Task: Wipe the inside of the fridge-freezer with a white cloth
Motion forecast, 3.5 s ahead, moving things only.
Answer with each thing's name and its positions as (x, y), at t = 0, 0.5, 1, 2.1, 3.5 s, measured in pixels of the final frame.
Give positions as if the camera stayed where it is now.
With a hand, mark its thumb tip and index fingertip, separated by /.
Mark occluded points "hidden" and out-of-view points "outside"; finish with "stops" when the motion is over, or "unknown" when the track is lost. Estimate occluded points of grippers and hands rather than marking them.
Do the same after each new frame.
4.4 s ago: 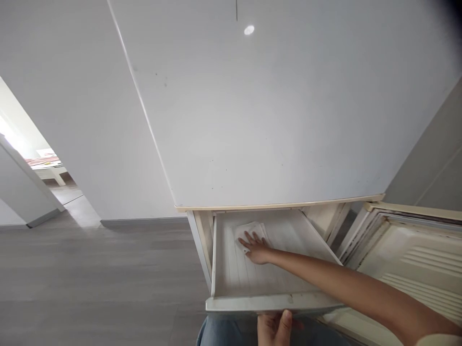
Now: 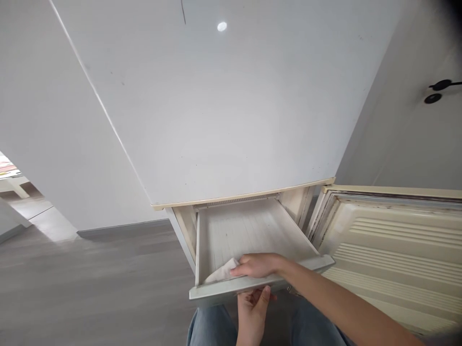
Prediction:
white cloth: (224, 272) (235, 265) hidden hidden (305, 275)
shallow translucent freezer drawer: (249, 246) (249, 248) (250, 248) hidden (239, 220)
right hand: (232, 274)/(244, 281) (244, 257)/(258, 268) unknown

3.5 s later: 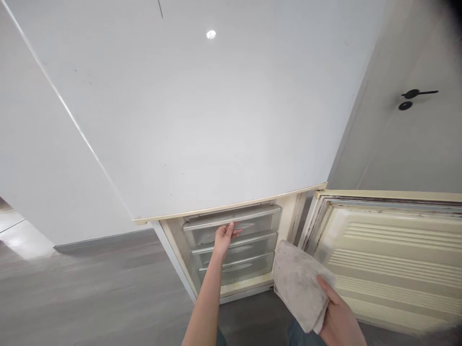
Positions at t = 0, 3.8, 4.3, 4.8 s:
white cloth: (301, 284) (240, 248) (200, 259) (247, 283)
right hand: (320, 278)/(311, 273) (238, 263)/(235, 247) (202, 277)/(194, 259) (257, 270)/(247, 271)

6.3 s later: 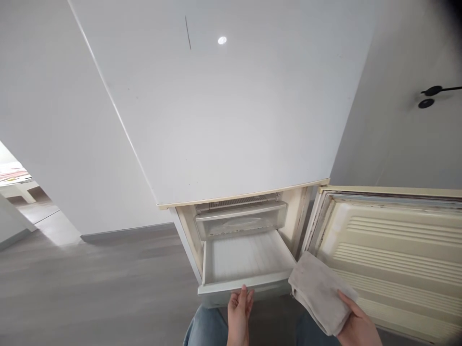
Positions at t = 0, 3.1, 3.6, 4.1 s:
white cloth: (321, 292) hidden (213, 256) (227, 277)
translucent freezer drawer: (245, 263) hidden hidden (252, 270)

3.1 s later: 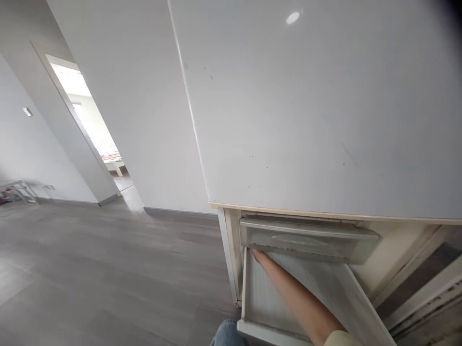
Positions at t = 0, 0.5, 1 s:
white cloth: hidden (253, 266) (269, 297)

